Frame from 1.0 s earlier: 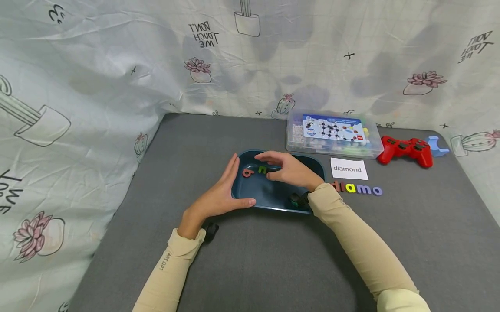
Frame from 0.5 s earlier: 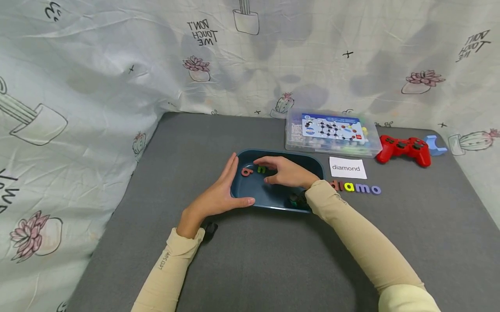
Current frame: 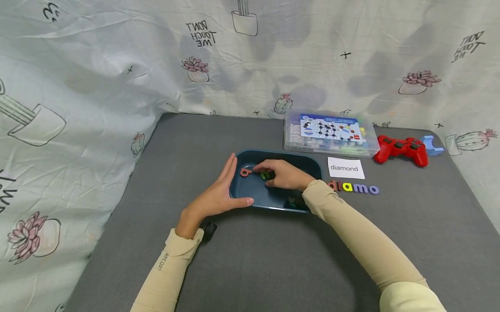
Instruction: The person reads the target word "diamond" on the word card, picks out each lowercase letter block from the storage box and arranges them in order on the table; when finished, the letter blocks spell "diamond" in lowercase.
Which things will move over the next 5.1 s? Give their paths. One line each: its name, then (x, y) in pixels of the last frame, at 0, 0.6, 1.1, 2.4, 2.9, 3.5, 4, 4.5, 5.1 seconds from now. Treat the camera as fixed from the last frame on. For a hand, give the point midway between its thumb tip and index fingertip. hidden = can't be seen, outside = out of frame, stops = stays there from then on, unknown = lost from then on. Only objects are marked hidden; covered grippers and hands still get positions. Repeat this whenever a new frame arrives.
green letter n block: (266, 175) (266, 179) (264, 171) (291, 146) (311, 150) (335, 158) (349, 161) (364, 167) (382, 175)
right hand: (257, 177) (259, 182) (258, 173) (288, 142) (305, 147) (331, 157) (346, 160) (362, 167) (379, 176)

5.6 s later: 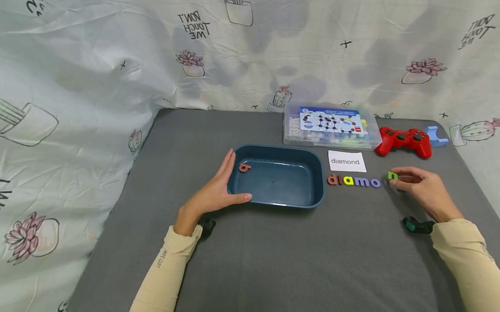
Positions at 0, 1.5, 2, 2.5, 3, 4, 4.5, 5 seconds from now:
green letter n block: (392, 176) (385, 183) stops
right hand: (390, 176) (386, 186) (386, 185) (396, 167) (402, 124) (314, 103) (277, 115) (258, 130)

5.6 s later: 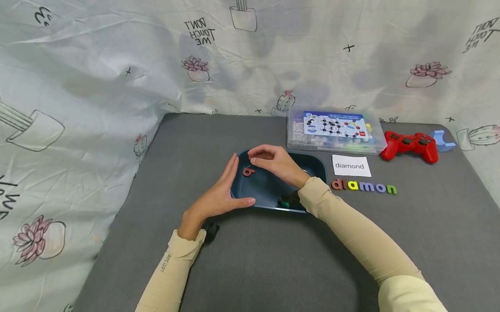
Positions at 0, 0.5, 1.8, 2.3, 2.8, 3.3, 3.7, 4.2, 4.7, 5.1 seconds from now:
red letter d block: (248, 172) (248, 172) (259, 175) (260, 170) (259, 169) (276, 158) (296, 156) (313, 153) (330, 152) (348, 154)
right hand: (248, 157) (244, 173) (251, 182) (252, 178) (257, 168) (271, 156) (286, 159) (303, 156) (328, 149) (347, 149)

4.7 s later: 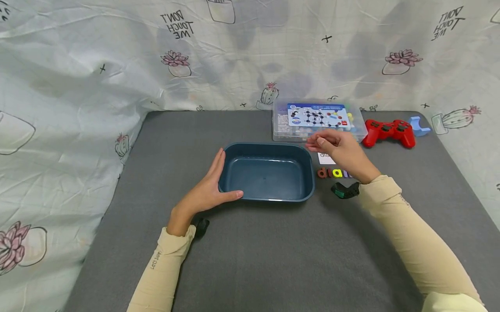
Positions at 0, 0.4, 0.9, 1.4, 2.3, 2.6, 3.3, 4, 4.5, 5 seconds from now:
red letter d block: (312, 143) (330, 144) (354, 150) (374, 163) (383, 175) stops
right hand: (311, 140) (329, 139) (355, 146) (373, 157) (385, 171) (385, 173) (387, 171) (376, 174) (377, 174) (381, 172)

